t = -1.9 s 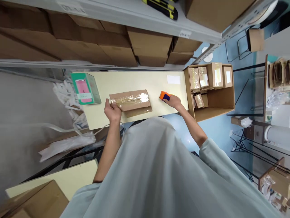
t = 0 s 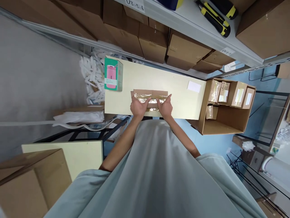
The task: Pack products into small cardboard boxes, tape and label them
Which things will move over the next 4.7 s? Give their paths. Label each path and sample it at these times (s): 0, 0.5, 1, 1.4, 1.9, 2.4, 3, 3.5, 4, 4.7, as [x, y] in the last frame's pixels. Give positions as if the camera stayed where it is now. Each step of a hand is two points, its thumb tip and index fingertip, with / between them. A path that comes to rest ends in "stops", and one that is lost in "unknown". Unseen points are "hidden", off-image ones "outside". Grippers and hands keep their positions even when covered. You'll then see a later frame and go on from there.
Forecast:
small cardboard box: [151, 100] [156, 96] [162, 96] [164, 96] [165, 103] [166, 104] [166, 102] [151, 118] outside outside
left hand: [149, 97]/[137, 95] [139, 95]/[140, 94] [148, 104]/[147, 97] [146, 93]/[142, 86] [141, 102]/[139, 95] [152, 108]/[152, 108] [150, 107]/[152, 107] [142, 116]/[146, 115] [89, 181]/[94, 177] [79, 203]/[82, 198]
right hand: [158, 97]/[170, 93] [170, 97]/[171, 90] [170, 104]/[174, 100] [174, 96]/[175, 93] [179, 106]/[180, 102] [175, 102]/[173, 93] [174, 94]/[170, 94] [167, 97]/[164, 95] [81, 155]/[84, 148] [38, 199]/[45, 192]

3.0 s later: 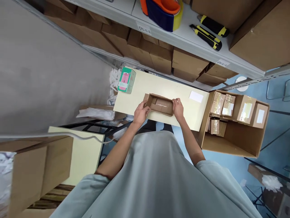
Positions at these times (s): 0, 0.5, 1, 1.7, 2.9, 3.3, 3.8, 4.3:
small cardboard box: [161, 105] [142, 116] [30, 200] outside outside stops
white foam sheet: hidden hidden outside outside outside outside outside [22, 217]
left hand: [149, 110]/[151, 111] [139, 117]/[143, 117] [79, 173]/[85, 169] [66, 195]/[70, 191] outside outside outside outside
right hand: [174, 101]/[171, 101] [165, 102]/[163, 101] [80, 143]/[85, 138] [38, 178]/[46, 174] outside outside [6, 217]/[5, 217] [36, 184]/[46, 184]

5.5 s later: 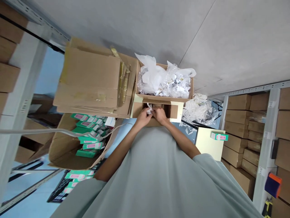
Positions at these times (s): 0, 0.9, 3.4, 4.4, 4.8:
small cardboard box: [156, 112] [156, 112] [156, 112] [158, 130] [186, 149]
white foam sheet: [150, 111] [152, 109] [158, 113] [156, 123] [175, 136]
white foam sheet: [151, 74] [145, 74] [154, 111] [164, 125] [182, 141]
left hand: [152, 114]/[152, 109] [135, 85]/[137, 79] [149, 113]/[150, 112] [147, 122]/[148, 116] [168, 130]/[170, 124]
right hand: [152, 112]/[151, 111] [159, 100]/[159, 91] [164, 114]/[160, 113] [170, 130]/[172, 132] [186, 147]/[185, 151]

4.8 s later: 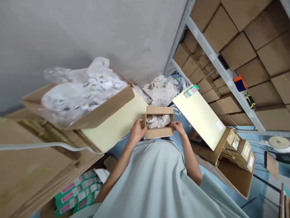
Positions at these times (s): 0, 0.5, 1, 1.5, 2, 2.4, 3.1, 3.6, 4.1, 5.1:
small cardboard box: [159, 122] [192, 116] [199, 113] [199, 113] [198, 113] [197, 110] [198, 110] [200, 109] [197, 111] [136, 118]
green and pink product box: [191, 91] [191, 91] [191, 91] [191, 91] [196, 88] [205, 108] [199, 110] [200, 109] [198, 110] [134, 116]
white foam sheet: [155, 123] [191, 114] [199, 111] [199, 109] [199, 109] hidden hidden hidden hidden hidden
white foam sheet: [163, 121] [196, 116] [204, 113] [203, 113] [203, 113] hidden hidden hidden hidden hidden
left hand: [145, 126]/[142, 120] [183, 111]/[182, 107] [192, 107]/[192, 104] [191, 97]/[187, 90] [193, 94]/[191, 89] [199, 106]/[203, 104] [194, 107]/[197, 106] [195, 103]/[195, 98] [189, 108]/[187, 103] [126, 128]/[119, 124]
right hand: [170, 121]/[174, 124] [201, 120]/[201, 124] [207, 117]/[207, 120] [206, 120]/[207, 122] [205, 122]/[205, 122] [203, 120]/[204, 120] [205, 116]/[205, 111] [206, 117]/[207, 115] [203, 117]/[204, 119] unknown

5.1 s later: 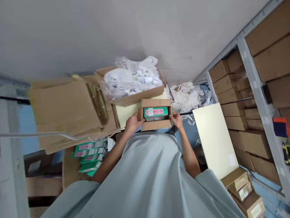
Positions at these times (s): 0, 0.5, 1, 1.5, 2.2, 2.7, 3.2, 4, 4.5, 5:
small cardboard box: [156, 114] [137, 113] stops
green and pink product box: [156, 112] [135, 112] [130, 107] [130, 107] [130, 107] [130, 107] [130, 107] hidden hidden [129, 113]
clear bubble wrap: [127, 70] [127, 70] [128, 77] [116, 83] [131, 111] [137, 113] [143, 113] [143, 112] [142, 112] [139, 113]
left hand: [145, 120]/[142, 113] [125, 114]/[112, 105] [124, 85]/[122, 73] [109, 98]/[104, 84] [123, 117]/[121, 117] [125, 119]/[126, 113] [139, 117]/[138, 114] [140, 115]/[143, 113] [138, 115]/[143, 112] [123, 121]/[117, 118]

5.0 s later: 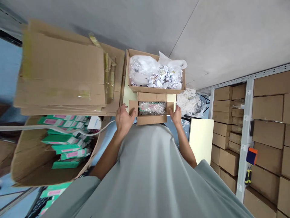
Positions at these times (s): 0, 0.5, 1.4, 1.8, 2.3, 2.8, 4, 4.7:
small cardboard box: [152, 109] [159, 114] [208, 150] [208, 146] [203, 144] [205, 146] stops
green and pink product box: [152, 108] [162, 114] [223, 158] [223, 152] hidden hidden hidden hidden
clear bubble wrap: [152, 108] [160, 114] [208, 149] [209, 147] [203, 145] [205, 145] [206, 146] hidden
left hand: [134, 110]/[128, 105] [144, 113]/[142, 114] [206, 139]/[203, 138] [207, 137]/[207, 134] [202, 143]/[201, 145] [207, 142]/[209, 142] [202, 145]/[202, 144] [206, 140]/[205, 139]
right hand: [171, 109]/[175, 105] [176, 118]/[175, 120] [210, 161]/[207, 161] [211, 160]/[209, 159] [205, 153]/[202, 149] [204, 153]/[201, 149] [206, 154]/[205, 151] [205, 154]/[205, 153]

